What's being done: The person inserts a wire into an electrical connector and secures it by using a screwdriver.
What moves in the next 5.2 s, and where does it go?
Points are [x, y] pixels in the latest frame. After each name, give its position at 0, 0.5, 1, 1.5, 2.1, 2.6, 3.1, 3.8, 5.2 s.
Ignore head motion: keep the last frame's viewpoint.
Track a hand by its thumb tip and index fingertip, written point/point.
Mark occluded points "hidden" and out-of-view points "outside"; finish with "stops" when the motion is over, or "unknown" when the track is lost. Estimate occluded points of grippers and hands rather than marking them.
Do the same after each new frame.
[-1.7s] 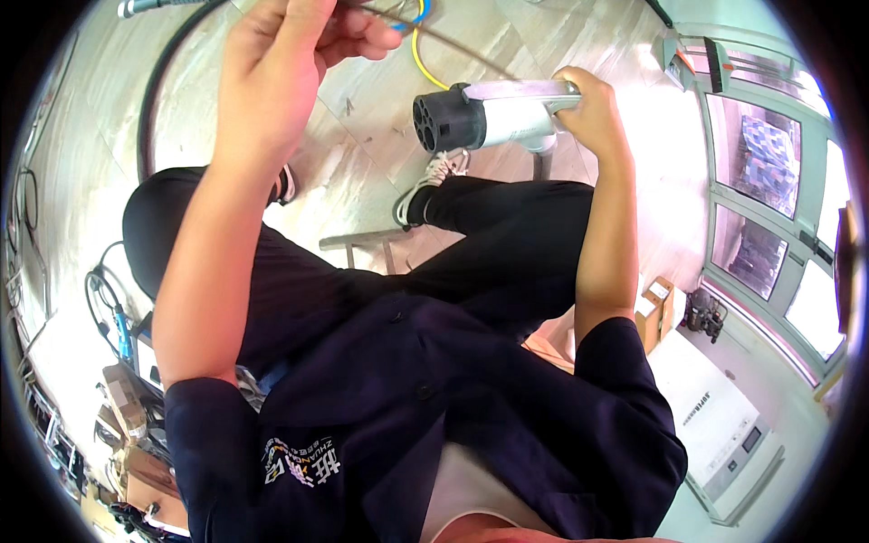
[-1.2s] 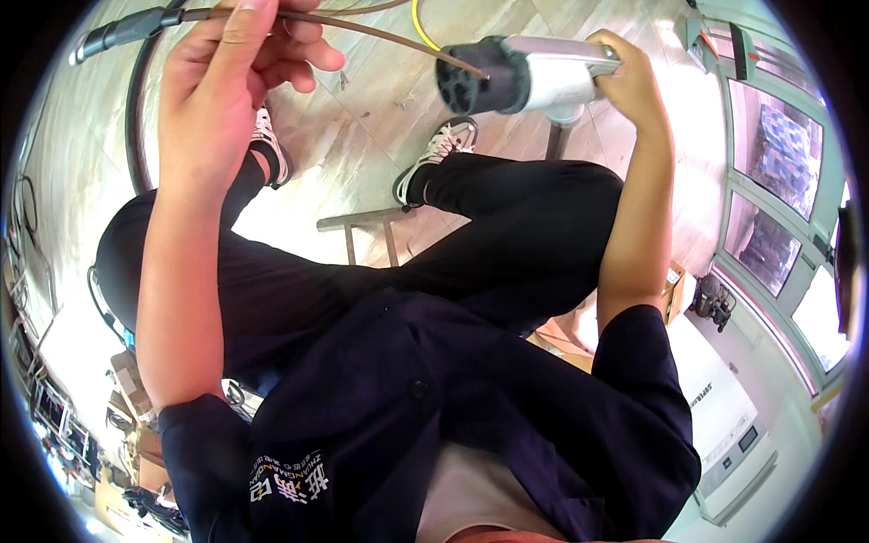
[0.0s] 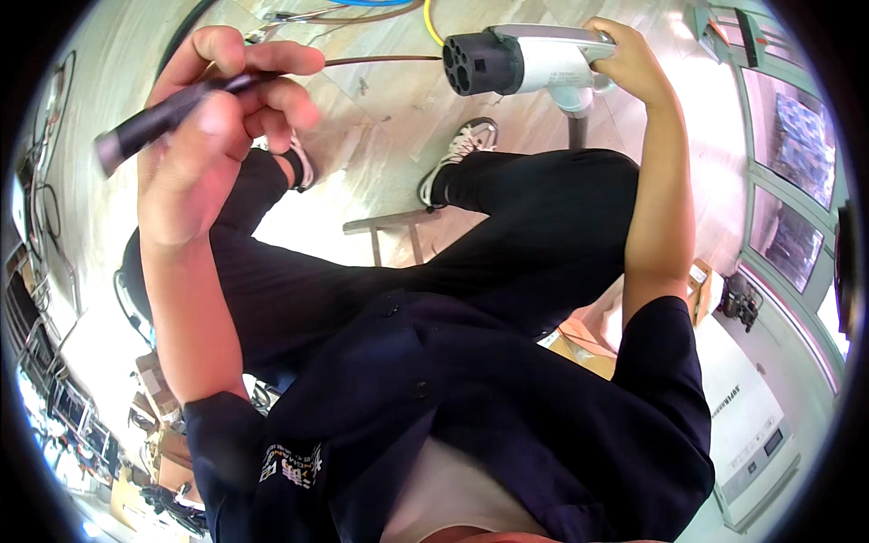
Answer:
white and black EV charging connector with cable: [532, 62] [529, 58] [535, 52] [542, 53] [541, 51] [537, 52] [524, 65] [490, 64] [491, 65]
long black-handled screwdriver: [278, 72] [182, 57] [275, 86] [328, 92] [335, 94] [331, 93] [332, 116] [337, 109] [331, 104]
left hand: [174, 99]/[249, 57] [75, 99]/[128, 71] [179, 156]/[209, 125] [268, 131]/[273, 108] [283, 141]/[285, 109] [276, 134]/[275, 107] [280, 156]/[272, 142] [279, 149]/[250, 161] [259, 141]/[251, 152]
right hand: [597, 63]/[589, 38] [591, 56]/[582, 30] [596, 56]/[590, 35] [602, 61]/[594, 36] [606, 61]/[602, 43] [603, 62]/[603, 45] [583, 59]/[592, 48] [554, 58]/[546, 40] [564, 64]/[556, 42]

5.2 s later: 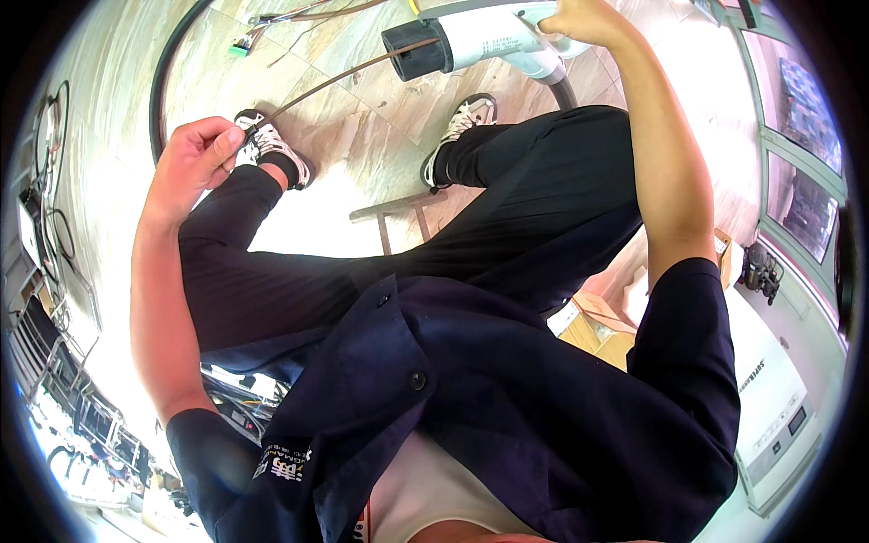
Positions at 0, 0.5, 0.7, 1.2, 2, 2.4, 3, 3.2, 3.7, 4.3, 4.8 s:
left hand: [244, 135]/[239, 146] [237, 132]/[221, 124] [244, 137]/[238, 140] [245, 138]/[236, 136] [246, 129]/[244, 132] [255, 133]/[252, 153] [259, 119]/[255, 140] [254, 127]/[247, 139] [249, 125]/[242, 135] stops

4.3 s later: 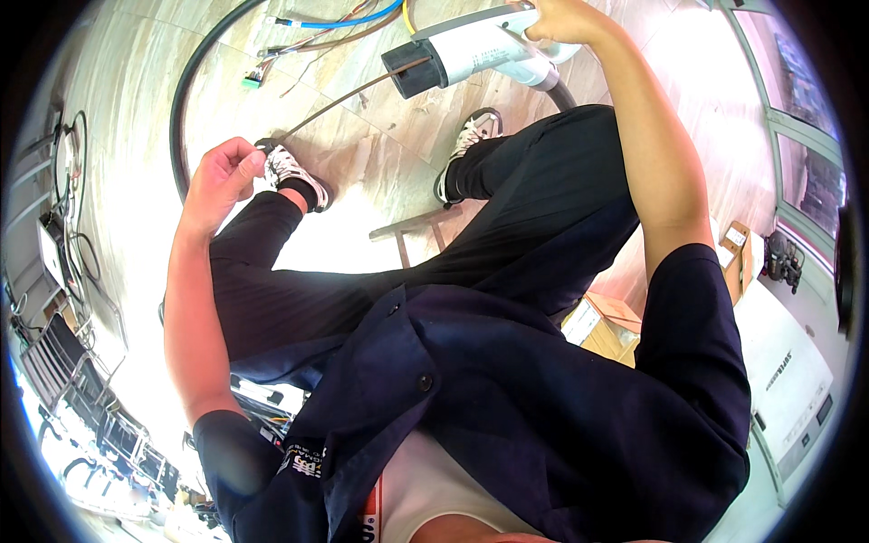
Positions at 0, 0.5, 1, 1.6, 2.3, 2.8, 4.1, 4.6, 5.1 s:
left hand: [266, 159]/[258, 164] [264, 155]/[258, 160] [264, 158]/[258, 160] [262, 153]/[264, 169] [270, 157]/[268, 167] [265, 156]/[268, 182] [264, 155]/[262, 166] [265, 156]/[262, 172] [262, 158]/[262, 178]

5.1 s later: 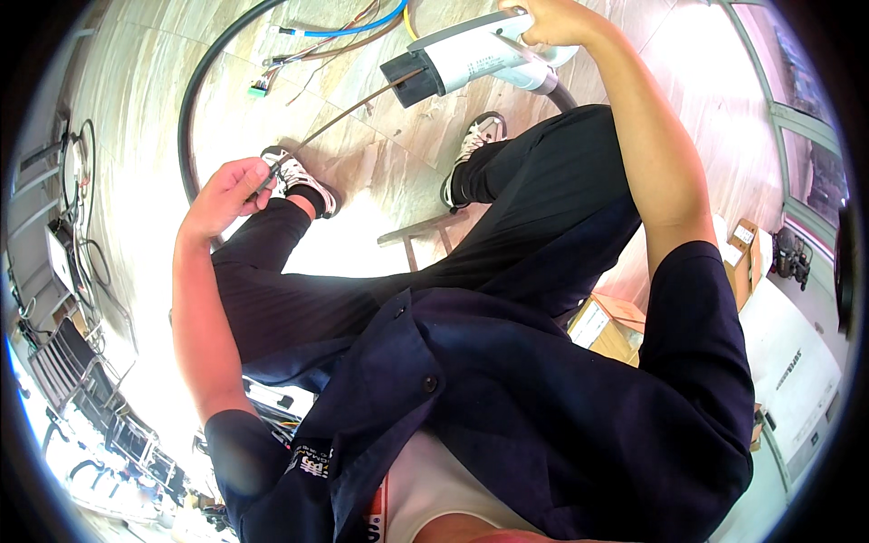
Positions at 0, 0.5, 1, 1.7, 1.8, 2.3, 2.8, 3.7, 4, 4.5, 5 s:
long black-handled screwdriver: [318, 133] [315, 127] [315, 130] [317, 131] [317, 132] [317, 130] [319, 128] [318, 131] [317, 130] [316, 126] [281, 86]
left hand: [268, 167]/[269, 186] [264, 167]/[261, 178] [268, 176]/[259, 174] [265, 163]/[264, 178] [268, 164]/[267, 178] [267, 166]/[268, 177] [271, 176]/[267, 172] [270, 170]/[272, 175] [273, 173]/[273, 169] [260, 161]/[267, 181] [313, 126]/[304, 122]

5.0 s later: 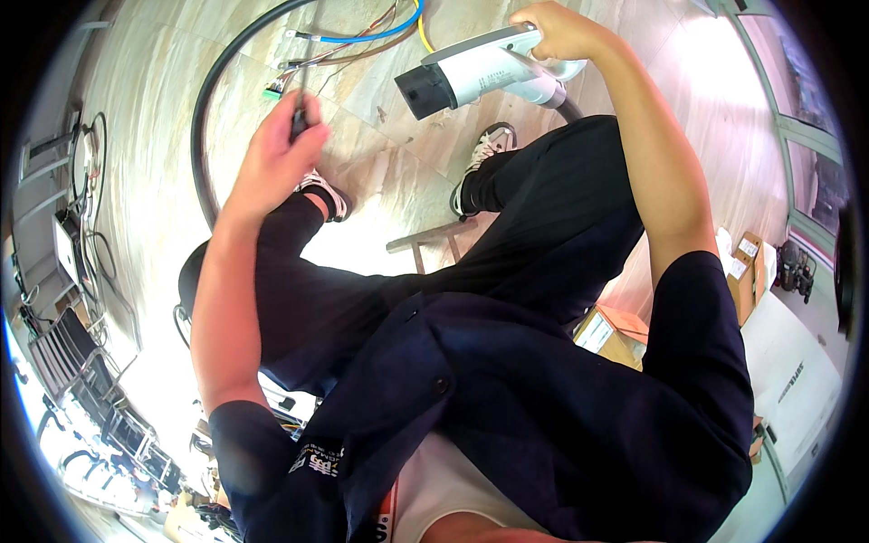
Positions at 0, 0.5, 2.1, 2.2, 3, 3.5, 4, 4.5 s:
white and black EV charging connector with cable: [478, 71] [487, 72] [530, 76] [531, 78] [508, 39] [445, 27] [457, 21] [545, 86]
long black-handled screwdriver: [301, 88] [501, 44] [412, 102] [412, 91] [393, 0] [353, 7] outside [501, 102]
left hand: [332, 129]/[322, 125] [444, 85]/[432, 73] [422, 113]/[421, 118] [424, 99]/[425, 107] [436, 6]/[436, 28] outside/[401, 41] [401, 6]/[424, 32] [548, 117]/[531, 99]
right hand: [539, 53]/[520, 36] [547, 53]/[529, 34] [587, 56]/[572, 35] [589, 56]/[573, 35] [567, 14]/outside outside outside [563, 41]/[564, 21]

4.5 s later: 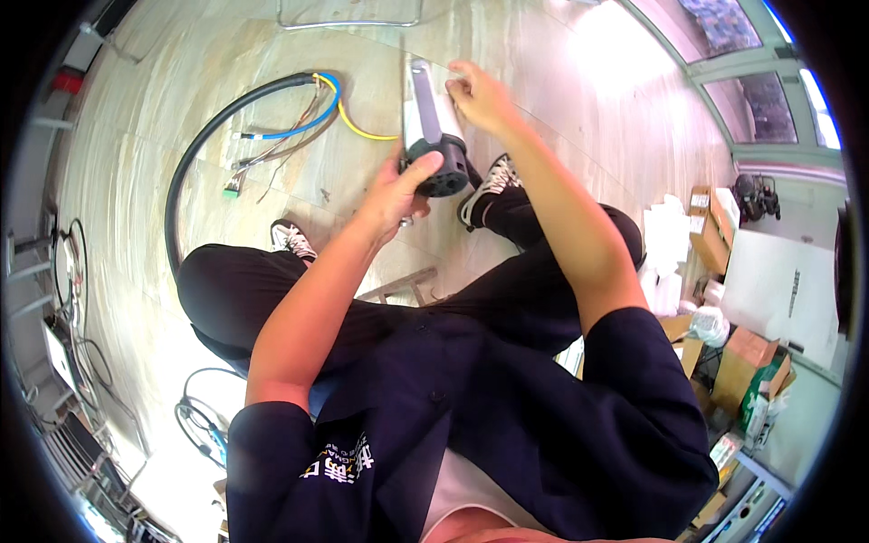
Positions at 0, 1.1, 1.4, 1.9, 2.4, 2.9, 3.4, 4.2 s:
white and black EV charging connector with cable: [432, 129] [431, 137] [429, 137] [430, 139] [375, 124] [365, 123] [356, 120] [355, 122]
long black-handled screwdriver: [403, 152] [549, 88] [487, 183] [466, 187] [470, 219] [484, 210] [448, 214] [415, 217]
left hand: [436, 151]/[429, 143] [441, 166]/[429, 142] [430, 164]/[423, 139] [391, 125]/[419, 144] [362, 99]/[401, 118] [349, 97]/[381, 113] [337, 99]/[371, 102] [335, 101]/[371, 106]
right hand: [447, 88]/[445, 70] [570, 3]/[544, 5] [462, 136]/[460, 155] [433, 164]/[432, 176] [475, 143]/[456, 160] [464, 167]/[451, 182] [462, 260]/[453, 220] [425, 253]/[411, 232]

